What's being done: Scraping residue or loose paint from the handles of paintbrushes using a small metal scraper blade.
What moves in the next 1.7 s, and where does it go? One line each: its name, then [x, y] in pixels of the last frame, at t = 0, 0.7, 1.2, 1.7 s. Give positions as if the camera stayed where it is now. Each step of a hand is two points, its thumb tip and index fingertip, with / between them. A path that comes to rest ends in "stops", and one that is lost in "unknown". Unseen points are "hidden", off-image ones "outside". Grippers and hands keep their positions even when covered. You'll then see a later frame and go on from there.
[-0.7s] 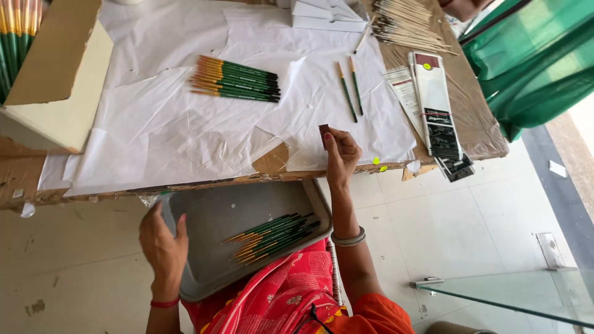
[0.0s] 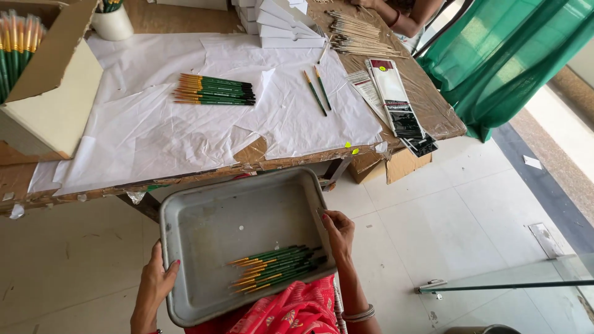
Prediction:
grey rectangular tray with paintbrushes: [246, 243] [258, 248] [242, 249] [228, 250]
small metal scraper blade: [322, 213] [331, 226] [311, 218] [305, 217]
left hand: [176, 259]/[161, 236] [184, 260]/[170, 237] [174, 268]/[157, 248] [161, 223]/[161, 214]
right hand: [324, 216]/[323, 212] [333, 227]/[333, 222] [313, 219]/[313, 215] [308, 212]/[309, 206]

